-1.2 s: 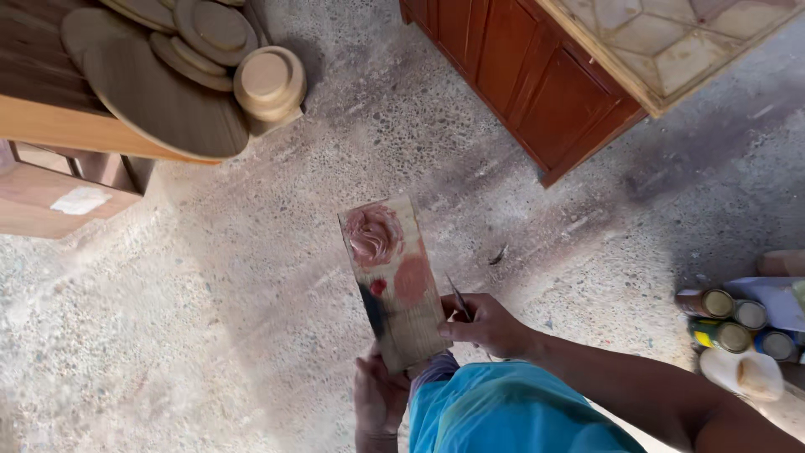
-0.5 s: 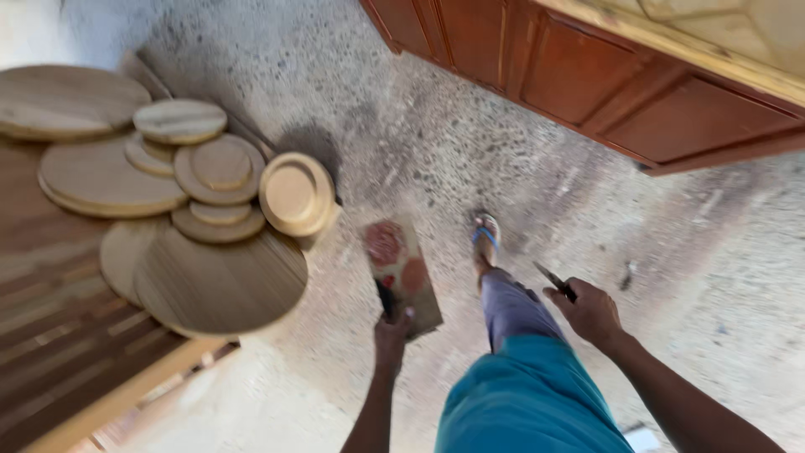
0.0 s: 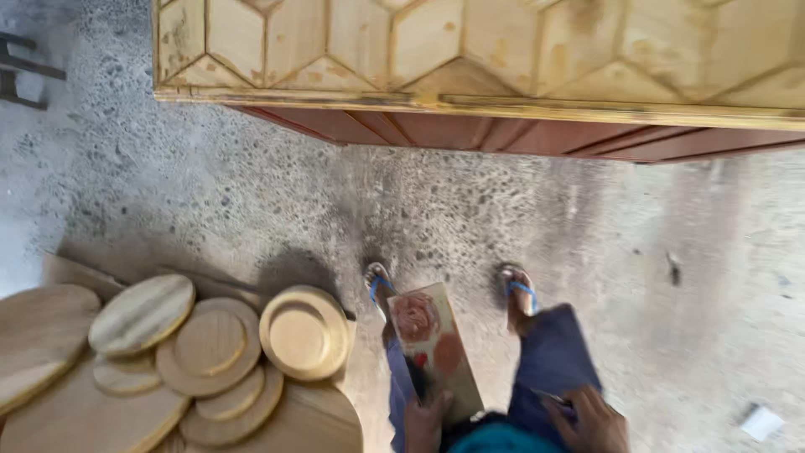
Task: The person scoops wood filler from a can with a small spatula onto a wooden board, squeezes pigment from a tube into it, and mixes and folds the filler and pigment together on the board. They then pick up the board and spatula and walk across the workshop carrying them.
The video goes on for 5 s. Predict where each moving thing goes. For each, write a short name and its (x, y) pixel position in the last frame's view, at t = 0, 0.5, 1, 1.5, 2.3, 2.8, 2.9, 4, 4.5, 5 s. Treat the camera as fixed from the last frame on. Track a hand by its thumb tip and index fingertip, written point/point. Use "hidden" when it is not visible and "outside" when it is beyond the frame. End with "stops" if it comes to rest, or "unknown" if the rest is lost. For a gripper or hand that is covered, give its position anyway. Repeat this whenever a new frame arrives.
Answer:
wooden mixing board with pink filler: (434, 355) (457, 236) (480, 240) (471, 239) (439, 239) (426, 238) (424, 234) (419, 226) (497, 269) (717, 419)
small metal spatula: (557, 401) (504, 230) (500, 253) (494, 266) (462, 274) (495, 265) (479, 257) (460, 259) (621, 356) outside
left hand: (454, 394)/(433, 383) (444, 259)/(442, 251) (462, 253)/(466, 241) (451, 251)/(456, 239) (414, 255)/(425, 245) (399, 255)/(408, 242) (401, 252)/(409, 240) (401, 242)/(408, 234) (477, 281)/(486, 267) (676, 430)/(676, 400)
right hand: (542, 398)/(564, 389) (498, 240)/(505, 232) (488, 247)/(495, 256) (479, 265)/(484, 265) (456, 275)/(466, 273) (483, 270)/(490, 265) (476, 270)/(480, 263) (454, 267)/(459, 257) (593, 348)/(636, 349) outside

